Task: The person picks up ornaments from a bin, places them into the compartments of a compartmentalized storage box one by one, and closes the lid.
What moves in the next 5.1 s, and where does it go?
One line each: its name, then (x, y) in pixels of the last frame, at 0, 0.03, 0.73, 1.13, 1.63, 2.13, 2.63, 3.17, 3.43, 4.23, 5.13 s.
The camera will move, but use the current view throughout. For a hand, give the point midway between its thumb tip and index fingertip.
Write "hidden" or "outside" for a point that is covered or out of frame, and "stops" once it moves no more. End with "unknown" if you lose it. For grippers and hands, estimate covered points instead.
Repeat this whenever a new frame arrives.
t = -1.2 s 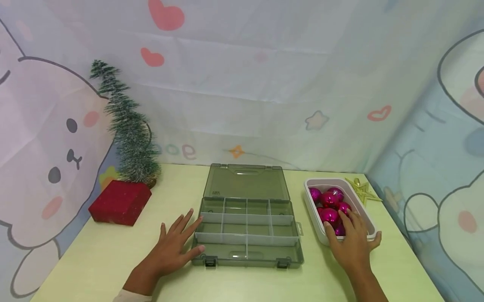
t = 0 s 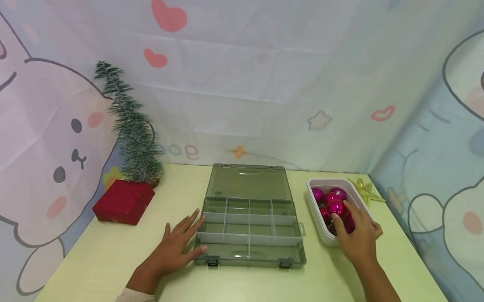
shiny pink ball ornament: (335, 207) (335, 207) (320, 193) (306, 191) (288, 192) (263, 194) (239, 196) (223, 196) (219, 195) (216, 204) (215, 209)
right hand: (331, 205) (331, 204) (316, 190) (302, 186) (283, 188) (260, 190) (238, 194) (221, 190) (219, 191) (216, 199) (230, 196)

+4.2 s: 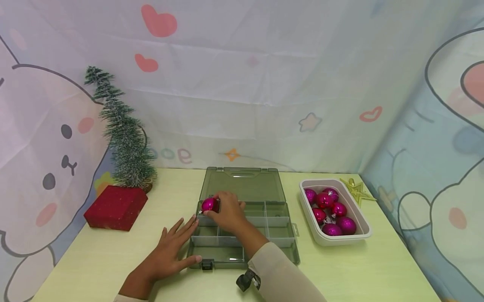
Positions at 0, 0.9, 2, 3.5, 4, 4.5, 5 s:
shiny pink ball ornament: (324, 200) (324, 200) (324, 200) (324, 200) (325, 198) (323, 193) (300, 188)
right hand: (210, 201) (224, 198) (290, 194) (321, 198) (321, 197) (319, 189) (297, 187)

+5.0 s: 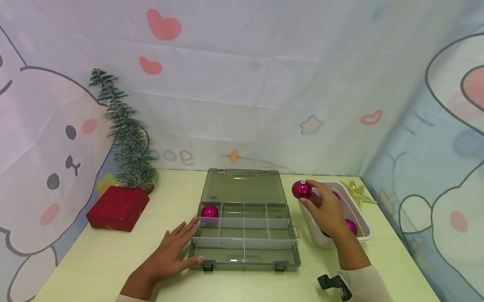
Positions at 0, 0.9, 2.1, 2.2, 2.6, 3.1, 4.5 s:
shiny pink ball ornament: (301, 190) (265, 196) (234, 202) (234, 204) (232, 208) (233, 211) (232, 214)
right hand: (298, 188) (260, 191) (230, 199) (229, 199) (230, 204) (230, 205) (268, 193)

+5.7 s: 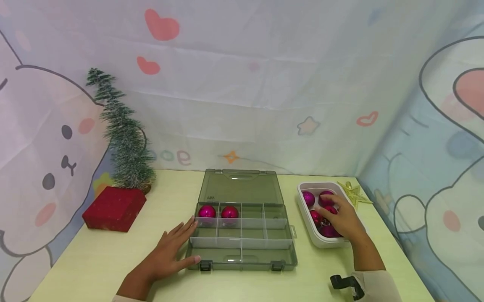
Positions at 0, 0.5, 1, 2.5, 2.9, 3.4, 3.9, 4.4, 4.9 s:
shiny pink ball ornament: (329, 212) (327, 212) (326, 213) (321, 198) (316, 198) (299, 197) (276, 198) (265, 199) (256, 202)
right hand: (312, 199) (309, 205) (309, 209) (315, 192) (310, 192) (293, 193) (274, 194) (262, 197) (254, 198)

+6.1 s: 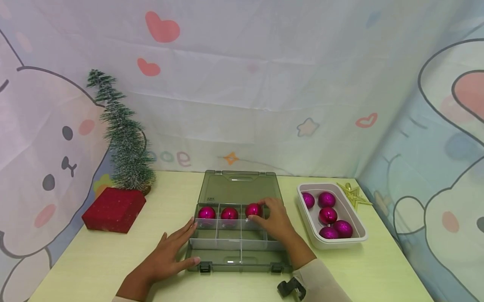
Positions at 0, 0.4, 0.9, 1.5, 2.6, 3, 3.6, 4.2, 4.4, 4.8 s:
shiny pink ball ornament: (327, 216) (327, 216) (327, 216) (327, 216) (327, 216) (327, 216) (327, 216) (326, 216) (326, 212) (323, 203)
right hand: (251, 207) (251, 208) (254, 204) (278, 197) (324, 203) (325, 204) (320, 208) (320, 209) (320, 206) (316, 198)

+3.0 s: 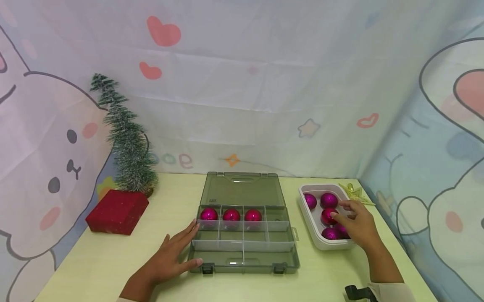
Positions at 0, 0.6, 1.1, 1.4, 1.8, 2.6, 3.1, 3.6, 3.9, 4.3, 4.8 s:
shiny pink ball ornament: (329, 217) (329, 217) (329, 216) (329, 213) (325, 204) (316, 195) (298, 198) (283, 205) (280, 205) stops
right hand: (327, 205) (322, 209) (322, 210) (322, 207) (318, 199) (311, 190) (294, 193) (281, 199) (277, 201) stops

